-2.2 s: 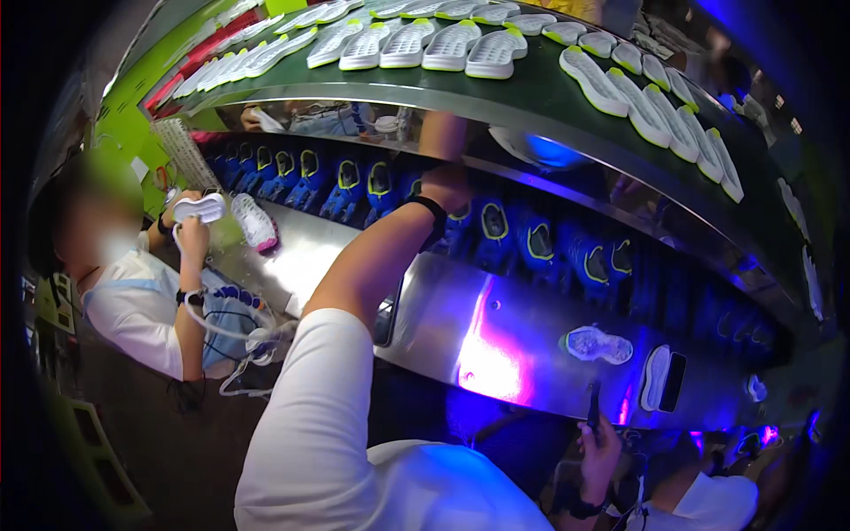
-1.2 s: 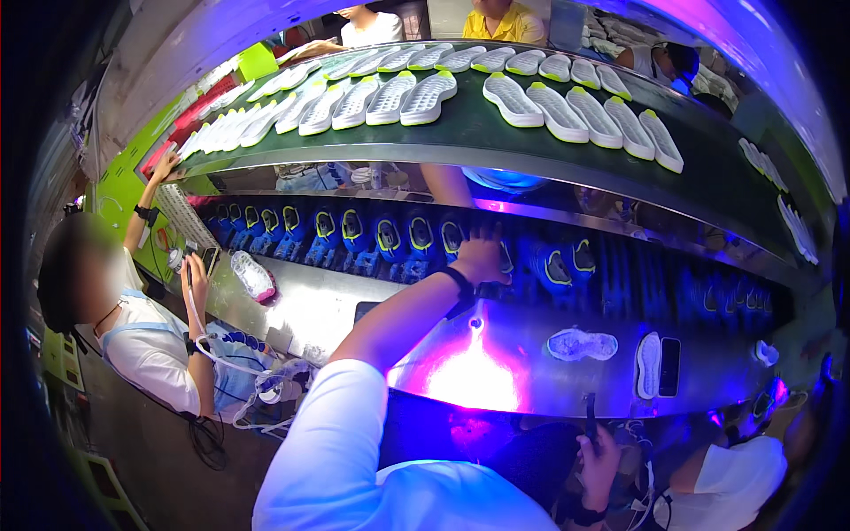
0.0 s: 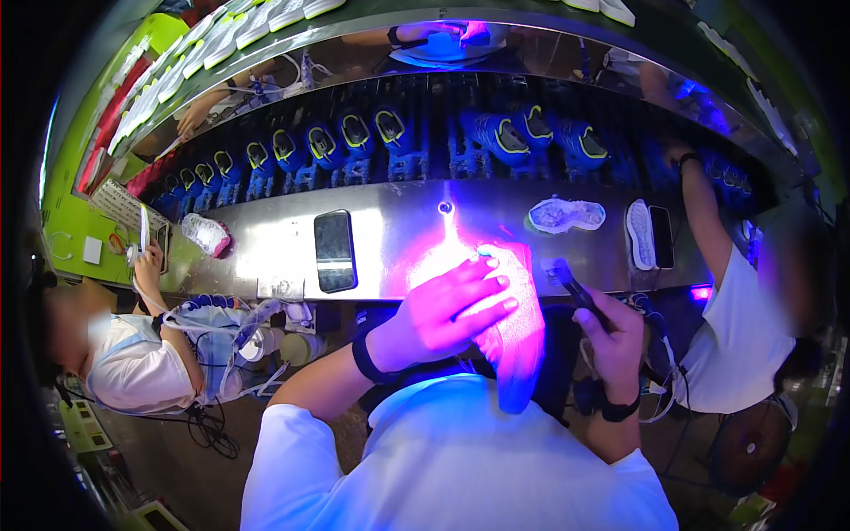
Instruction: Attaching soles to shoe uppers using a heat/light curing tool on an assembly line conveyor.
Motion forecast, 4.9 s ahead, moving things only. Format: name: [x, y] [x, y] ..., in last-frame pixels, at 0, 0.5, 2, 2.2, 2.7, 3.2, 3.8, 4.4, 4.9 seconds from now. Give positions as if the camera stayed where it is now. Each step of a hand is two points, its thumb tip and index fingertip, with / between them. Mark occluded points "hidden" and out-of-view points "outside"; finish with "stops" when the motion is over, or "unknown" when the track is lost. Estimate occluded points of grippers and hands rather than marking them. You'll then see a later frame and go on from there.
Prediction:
black-handled brush: [579, 293] [575, 316] [588, 323] [587, 310] [586, 288] [582, 324] [595, 329] [601, 289] [590, 285]
blue shoe upper with lime collar: [511, 325] [514, 310] [513, 311] [517, 314] [529, 301] [534, 316] [526, 277] [528, 284] [520, 292]
left hand: [488, 322]/[510, 298] [501, 312]/[525, 300] [488, 328]/[501, 285] [502, 349]/[512, 292] [535, 342]/[536, 290] [540, 320]/[528, 288] [540, 277]/[517, 261] [510, 265]/[523, 283] [493, 276]/[525, 291]
right hand: [581, 312]/[583, 285] [566, 328]/[565, 305] [592, 340]/[592, 315] [583, 330]/[583, 306] [587, 305]/[582, 286] [578, 337]/[576, 319] [592, 348]/[591, 327] [610, 309]/[607, 281] [599, 300]/[594, 272]

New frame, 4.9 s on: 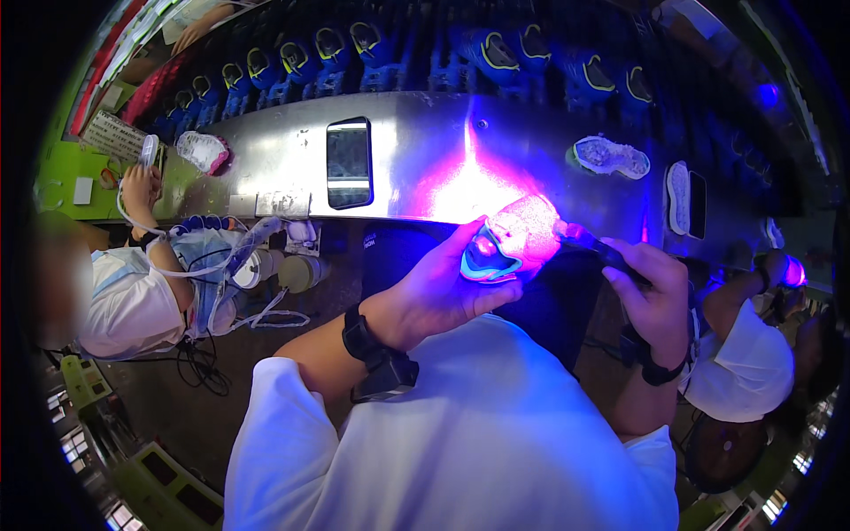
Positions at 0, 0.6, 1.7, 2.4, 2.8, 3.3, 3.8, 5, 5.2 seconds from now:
black-handled brush: [600, 251] [611, 255] [620, 219] [637, 246] [632, 226] [635, 245] [620, 273] [609, 293] [612, 282]
blue shoe upper with lime collar: [511, 240] [558, 224] [414, 43] stops
blue shoe upper with lime collar: [533, 45] [533, 45] [533, 45] [572, 65] [585, 174] [682, 297] [653, 243] [636, 238] [633, 236]
left hand: [477, 216]/[518, 239] [517, 194]/[551, 212] [498, 78]/[484, 31] [524, 97]/[528, 50] [518, 206]/[514, 144] [562, 267]/[597, 245] [564, 259]/[597, 251] [533, 243]/[576, 213] [532, 242]/[570, 205]
right hand: [609, 273]/[609, 236] [597, 262]/[606, 237] [615, 243]/[620, 222] [629, 262]/[635, 248] [626, 246]/[630, 229] [630, 267]/[635, 243] [616, 289]/[615, 267] [608, 309]/[598, 292] [608, 301]/[603, 284]

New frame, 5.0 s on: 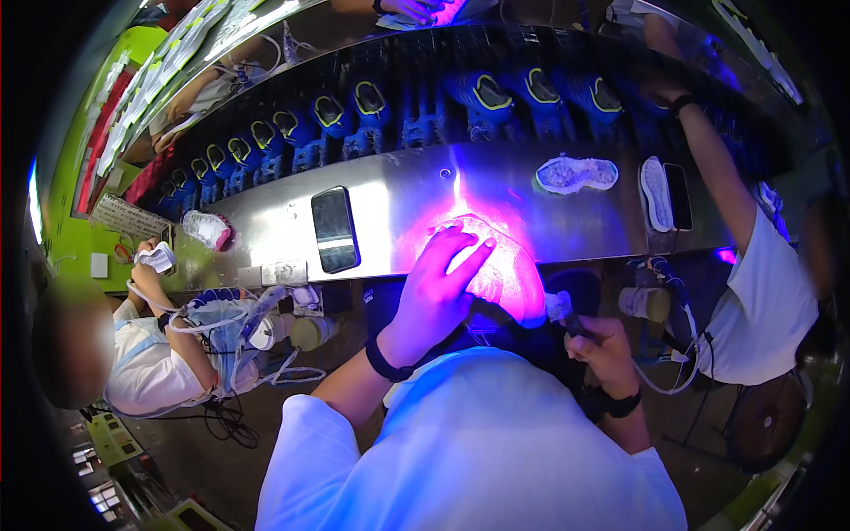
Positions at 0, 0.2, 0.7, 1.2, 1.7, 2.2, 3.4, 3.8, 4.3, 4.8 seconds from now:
black-handled brush: [571, 321] [575, 308] [581, 287] [574, 266] [581, 303] [583, 308] [589, 261] [584, 278] [587, 275] [590, 233]
blue shoe upper with lime collar: [499, 271] [507, 270] [502, 290] [515, 272] [531, 277] [513, 250] [516, 267] [512, 270] [513, 236] [539, 238]
left hand: [464, 287]/[495, 247] [467, 286]/[493, 239] [481, 321]/[491, 267] [516, 325]/[506, 263] [537, 293]/[531, 264] [522, 272]/[505, 237] [483, 256]/[521, 275] [479, 256]/[522, 270] [514, 253]/[497, 208] [525, 255]/[523, 219]
right hand: [569, 340]/[561, 322] [571, 330]/[567, 312] [580, 311]/[580, 283] [577, 285]/[572, 265] [574, 311]/[574, 292] [585, 325]/[579, 302] [599, 277]/[595, 249] [575, 290]/[573, 265] [594, 293]/[593, 264] [597, 252]/[599, 223]

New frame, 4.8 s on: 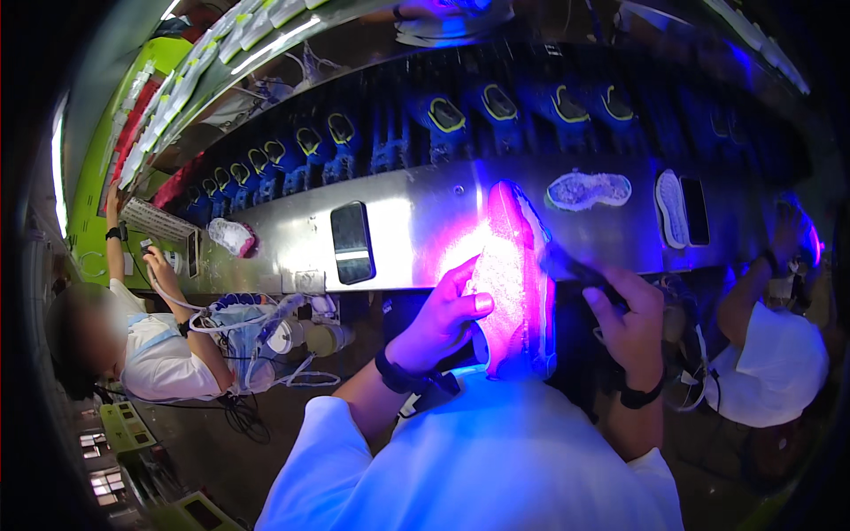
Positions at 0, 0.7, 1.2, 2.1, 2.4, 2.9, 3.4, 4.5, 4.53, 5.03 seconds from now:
black-handled brush: [579, 271] [576, 225] [592, 262] [638, 277] [636, 277] [662, 282] [656, 306] [620, 296] [621, 293] [623, 325]
blue shoe upper with lime collar: [511, 281] [501, 258] [513, 285] [402, 135] [372, 142] [377, 132] stops
blue shoe upper with lime collar: [498, 106] [498, 106] [498, 106] [498, 106] [498, 106] [504, 104] [609, 265] [584, 316] stops
left hand: [490, 303]/[507, 251] [495, 290]/[489, 217] [511, 318]/[502, 243] [421, 125]/[393, 128] [389, 112]/[377, 109] [502, 143]/[488, 101] [525, 269]/[505, 215] [548, 336]/[576, 323] [549, 336]/[576, 322] [537, 312]/[564, 295]
right hand: [585, 293]/[592, 259] [582, 248]/[583, 219] [594, 284]/[596, 254] [631, 308]/[637, 284] [632, 304]/[637, 279] [651, 308]/[655, 288] [648, 325]/[651, 299] [622, 321]/[623, 294] [621, 319]/[622, 293] [623, 346]/[621, 324]

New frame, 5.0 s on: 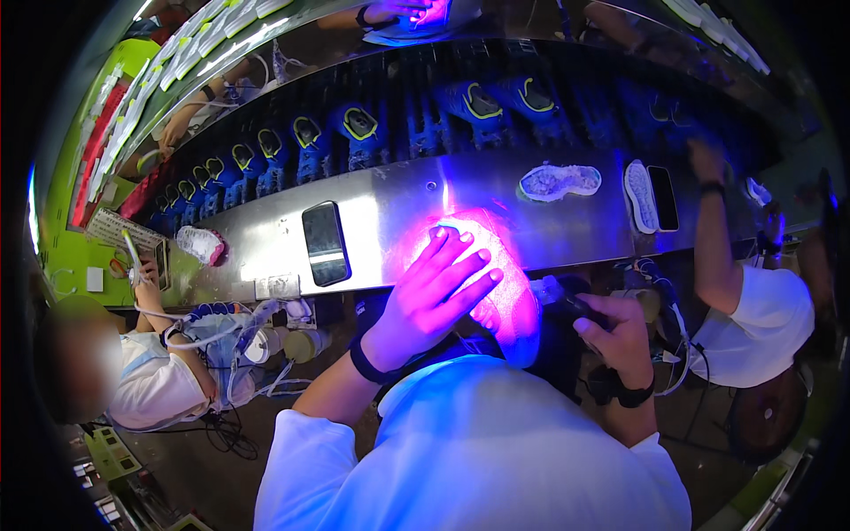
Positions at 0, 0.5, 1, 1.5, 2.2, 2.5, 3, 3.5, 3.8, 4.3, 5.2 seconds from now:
black-handled brush: [574, 301] [565, 327] [587, 298] [574, 270] [574, 285] [592, 309] [590, 289] [585, 260] [582, 247] [583, 249] [593, 250]
blue shoe upper with lime collar: [495, 285] [487, 280] [509, 285] [511, 286] [522, 278] [520, 259] [493, 256] [500, 254] [508, 253] [507, 261] [541, 229]
left hand: [475, 295]/[499, 275] [464, 298]/[482, 257] [488, 308]/[492, 261] [511, 337]/[501, 271] [517, 289]/[495, 273] [521, 266]/[484, 249] [493, 250]/[487, 247] [474, 247]/[495, 254] [477, 255]/[511, 269] [478, 260]/[524, 284] [517, 257]/[525, 217]
right hand: [576, 324]/[572, 301] [565, 344]/[553, 330] [588, 316]/[588, 290] [577, 288]/[572, 265] [577, 302]/[577, 281] [599, 328]/[594, 308] [593, 309]/[588, 285] [604, 274]/[594, 246] [597, 267]/[590, 236] [600, 267]/[590, 236] [588, 268]/[589, 234]

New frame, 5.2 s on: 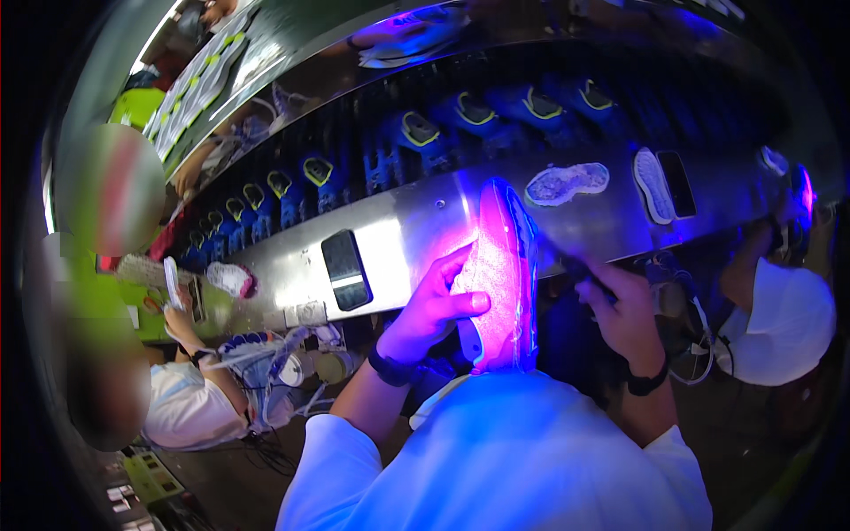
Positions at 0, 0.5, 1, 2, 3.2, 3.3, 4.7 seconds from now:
black-handled brush: [582, 271] [613, 277] [590, 261] [621, 271] [612, 250] [608, 252] [610, 303]
blue shoe upper with lime collar: [499, 279] [411, 276] [170, 410] [358, 165] [343, 162] stops
blue shoe upper with lime collar: [475, 113] [475, 113] [475, 113] [475, 113] [509, 269] [517, 283] [545, 293]
left hand: [484, 303]/[500, 247] [446, 280]/[441, 262] [299, 316]/[254, 317] [375, 148]/[357, 155] [512, 274]/[498, 227] [512, 289]/[506, 243] [513, 297]/[541, 267]
right hand: [578, 290]/[577, 252] [608, 304]/[609, 266] [592, 284]/[591, 251] [618, 292]/[621, 266] [615, 273]/[614, 240] [610, 275]/[608, 239] [615, 326]/[605, 295]

